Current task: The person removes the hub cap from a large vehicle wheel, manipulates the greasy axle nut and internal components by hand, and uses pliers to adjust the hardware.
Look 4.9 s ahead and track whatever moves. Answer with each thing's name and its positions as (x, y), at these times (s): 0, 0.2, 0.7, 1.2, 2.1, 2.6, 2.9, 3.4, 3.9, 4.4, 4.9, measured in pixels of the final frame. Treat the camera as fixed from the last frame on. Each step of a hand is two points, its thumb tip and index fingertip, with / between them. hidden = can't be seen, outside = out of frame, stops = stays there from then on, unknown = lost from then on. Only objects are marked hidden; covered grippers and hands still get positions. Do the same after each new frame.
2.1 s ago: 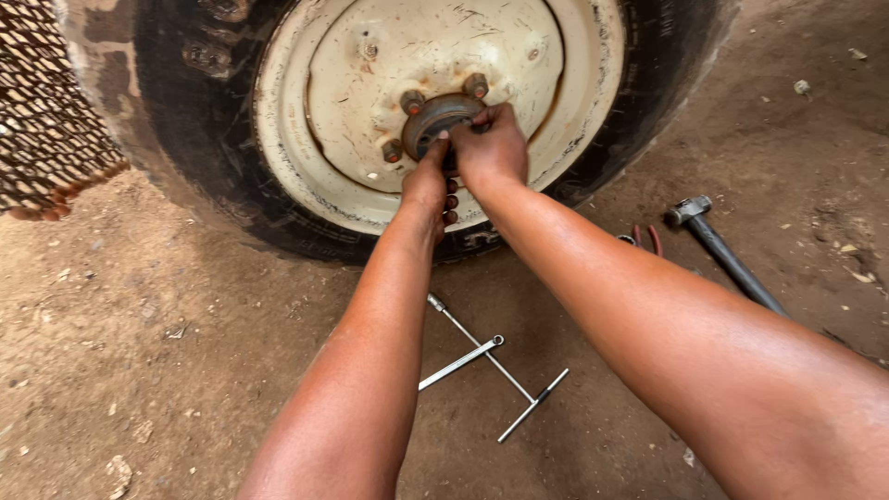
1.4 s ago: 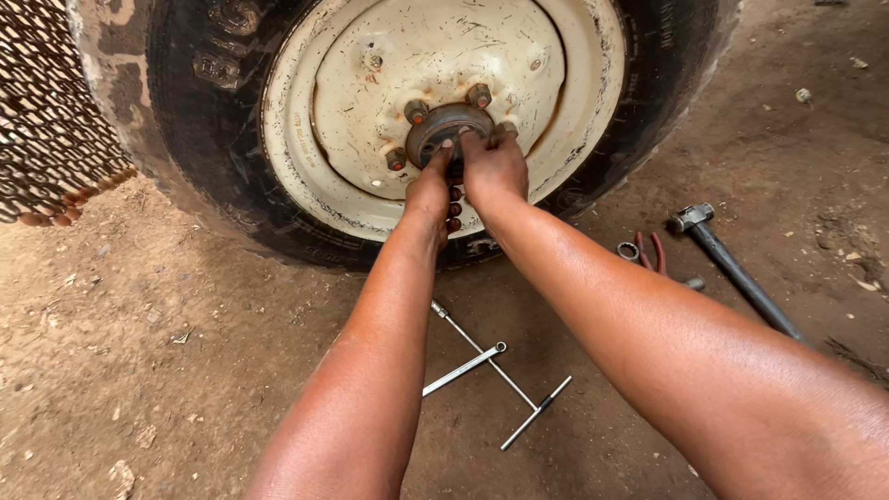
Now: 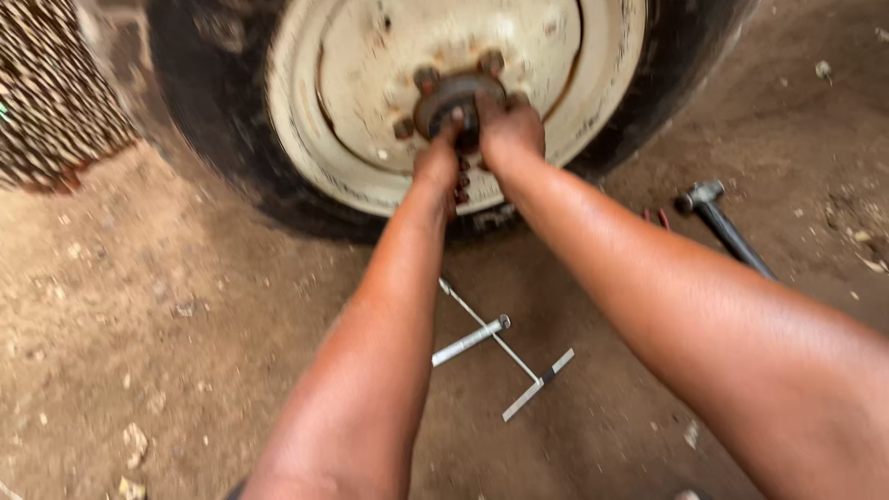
round gray metal hub cap: (460, 125) (459, 117) (461, 127) (463, 126) (464, 122) (465, 126) (462, 126) (464, 151) (488, 192) (559, 298) (572, 317)
left hand: (460, 106)/(469, 146) (459, 103)/(471, 143) (458, 112)/(468, 151) (461, 115)/(472, 153) (462, 113)/(467, 149) (462, 114)/(476, 150) (458, 120)/(473, 148) (477, 147)/(479, 166) (487, 213)/(485, 199) (464, 248)/(477, 271) (526, 242)/(535, 266)
right hand: (480, 92)/(487, 107) (482, 92)/(491, 110) (475, 107)/(489, 114) (480, 105)/(490, 120) (478, 97)/(488, 109) (471, 109)/(491, 111) (472, 102)/(486, 114) (517, 126)/(505, 140) (520, 185)/(514, 196) (584, 286)/(579, 293) (592, 261)/(575, 278)

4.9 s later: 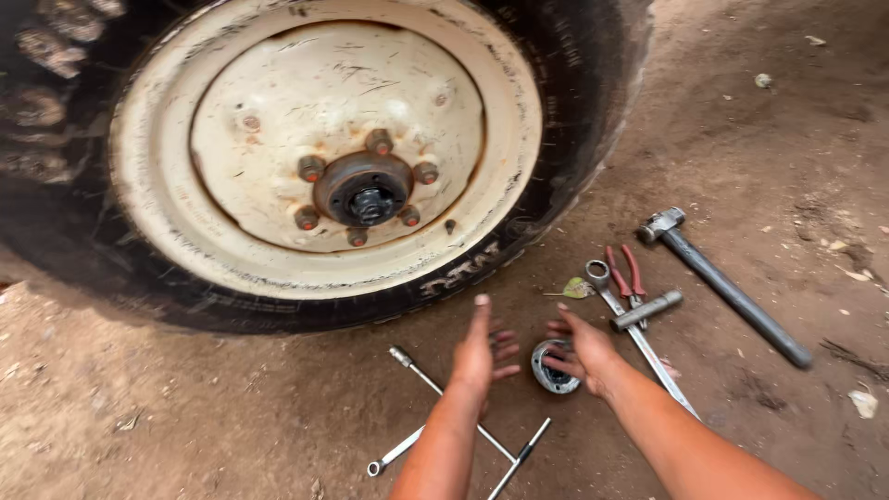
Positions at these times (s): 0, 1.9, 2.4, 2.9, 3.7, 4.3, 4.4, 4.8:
round gray metal hub cap: (557, 365) (526, 380) stops
right hand: (562, 307)/(549, 326) (416, 169)/(441, 170) (415, 202)/(425, 172) (411, 254)/(415, 211) (404, 264)/(391, 203) (469, 304)/(466, 271) (505, 333)/(505, 295) (535, 418)/(576, 362)

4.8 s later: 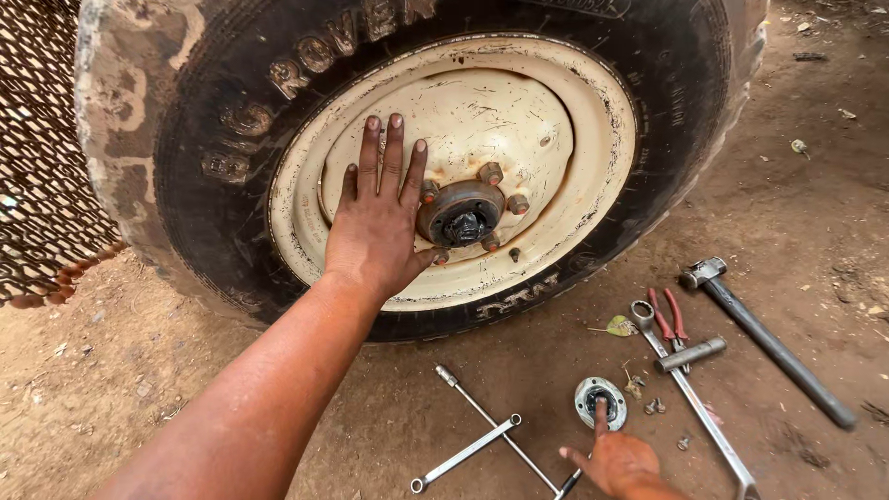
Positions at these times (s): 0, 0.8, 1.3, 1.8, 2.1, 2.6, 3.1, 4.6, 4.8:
left hand: (443, 260)/(418, 138) (438, 256)/(421, 145) (439, 248)/(421, 133) (446, 249)/(422, 133) (446, 250)/(422, 136) (447, 252)/(420, 135) (448, 251)/(420, 137) (427, 250)/(424, 154) (424, 245)/(424, 150)
right hand: (566, 452)/(609, 399) (486, 271)/(481, 231) (477, 270)/(485, 209) (446, 258)/(482, 231) (513, 303)/(509, 301) (574, 438)/(608, 392) (597, 460)/(613, 443) (438, 276)/(494, 228) (443, 261)/(487, 238)

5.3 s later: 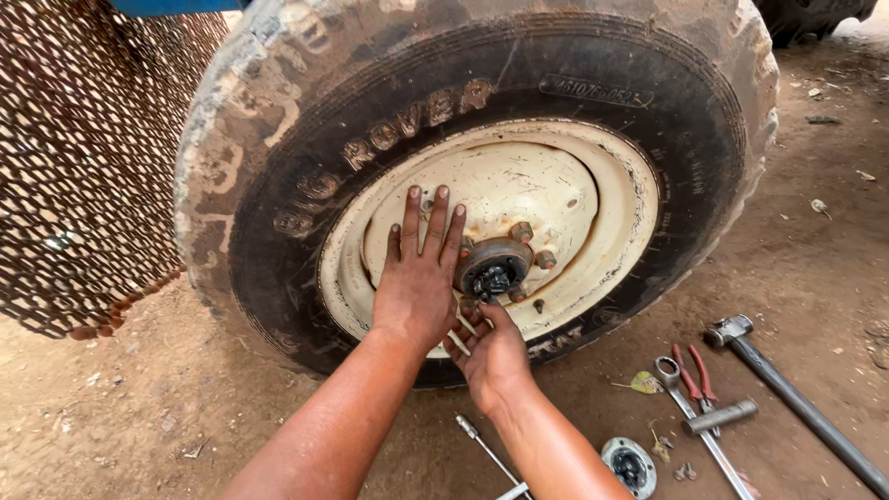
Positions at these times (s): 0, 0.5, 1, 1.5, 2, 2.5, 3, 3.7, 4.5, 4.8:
left hand: (449, 288)/(457, 206) (428, 276)/(456, 207) (441, 269)/(456, 199) (450, 274)/(457, 195) (437, 275)/(458, 201) (428, 278)/(459, 209) (430, 280)/(458, 211) stops
right hand: (484, 303)/(469, 306) (530, 315)/(508, 318) (628, 476)/(647, 450) outside/(628, 473) (573, 443)/(594, 402) (496, 342)/(511, 281) (498, 344)/(494, 292) (481, 344)/(496, 307) (499, 326)/(512, 272) (483, 328)/(514, 286)

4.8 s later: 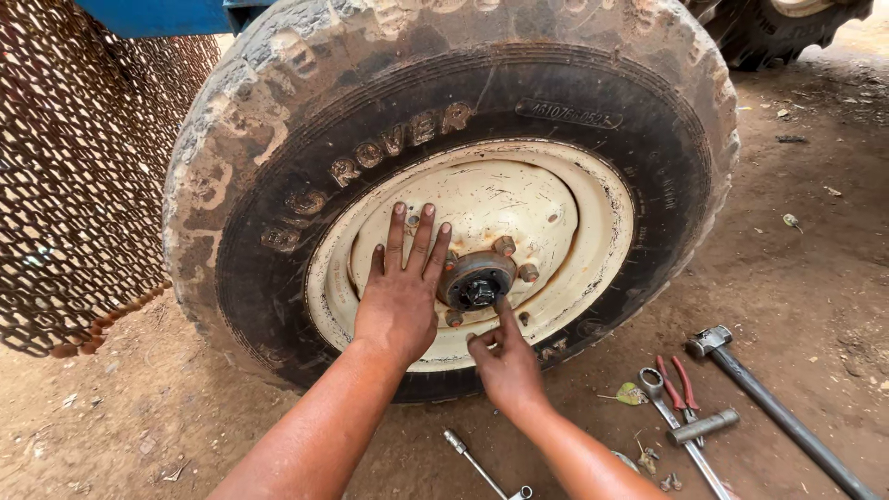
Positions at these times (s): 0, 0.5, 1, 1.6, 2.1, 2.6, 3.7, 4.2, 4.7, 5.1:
left hand: (418, 299)/(443, 226) (420, 297)/(443, 226) (424, 300)/(444, 224) (423, 300)/(442, 220) (426, 303)/(442, 222) (432, 309)/(442, 226) (434, 307)/(443, 222) (439, 309)/(442, 219) stops
right hand: (470, 341)/(500, 299) (488, 329)/(484, 337) (583, 474)/(604, 447) outside (624, 489)/(640, 478) (626, 424)/(655, 422) (524, 379)/(562, 337) outside/(637, 496) (599, 393)/(624, 374) (482, 291)/(488, 308)

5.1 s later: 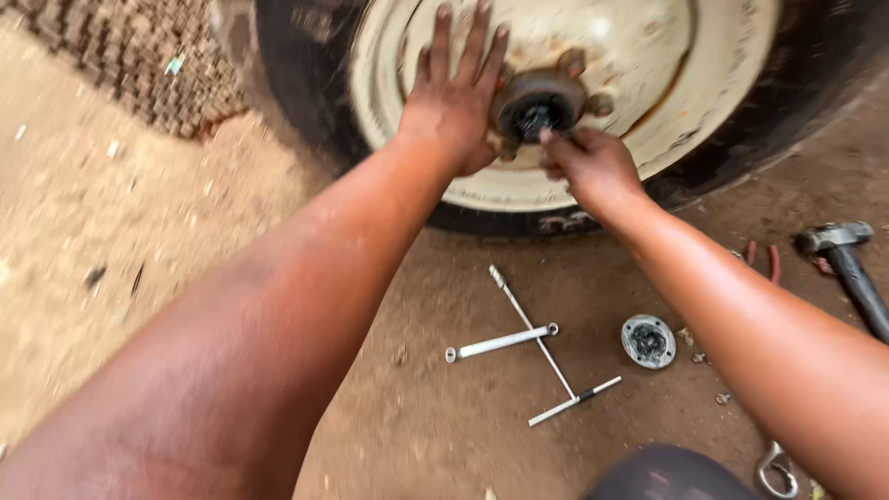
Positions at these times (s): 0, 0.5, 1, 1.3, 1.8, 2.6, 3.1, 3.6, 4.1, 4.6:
left hand: (492, 152)/(503, 26) (520, 147)/(498, 88) (524, 139)/(525, 155) (528, 135)/(531, 156) (522, 138)/(517, 151) (516, 150)/(518, 145) (520, 151)/(520, 134) (524, 142)/(531, 153) (523, 150)/(528, 151) (515, 154)/(514, 135)
right hand: (547, 133)/(554, 155) (543, 131)/(553, 147) (543, 194)/(569, 157) (595, 193)/(624, 153) (531, 156)/(565, 118) (564, 167)/(567, 147) (551, 179)/(568, 157) (558, 164)/(551, 166) stops

